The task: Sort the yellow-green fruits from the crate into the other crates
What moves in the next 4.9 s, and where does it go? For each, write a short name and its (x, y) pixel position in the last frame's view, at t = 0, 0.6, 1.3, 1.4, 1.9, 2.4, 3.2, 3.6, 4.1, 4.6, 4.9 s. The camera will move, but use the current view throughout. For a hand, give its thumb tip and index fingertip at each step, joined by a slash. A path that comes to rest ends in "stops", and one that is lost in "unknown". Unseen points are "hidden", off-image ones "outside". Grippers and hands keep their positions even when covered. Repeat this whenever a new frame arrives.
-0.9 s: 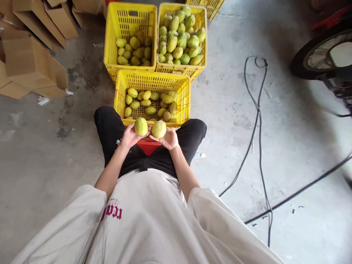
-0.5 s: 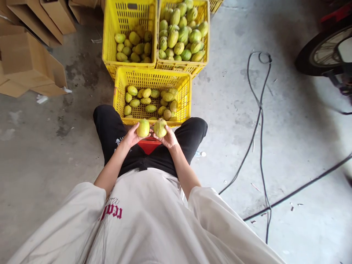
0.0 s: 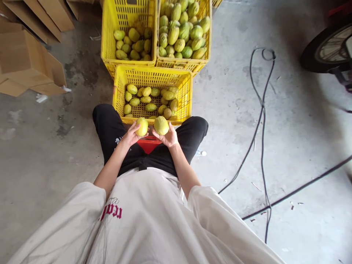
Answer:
yellow-green fruit: (161, 125) (161, 127) (159, 128) (160, 128) (161, 129) (158, 129) stops
right hand: (163, 121)/(157, 120) (164, 120)/(158, 117) (159, 125)/(154, 119) (160, 122)/(154, 119) (162, 119)/(155, 121) (162, 123)/(156, 119) (158, 121)/(150, 120) (155, 124)/(152, 124) (156, 123)/(152, 122) (154, 124)/(153, 122) (154, 125)/(156, 122)

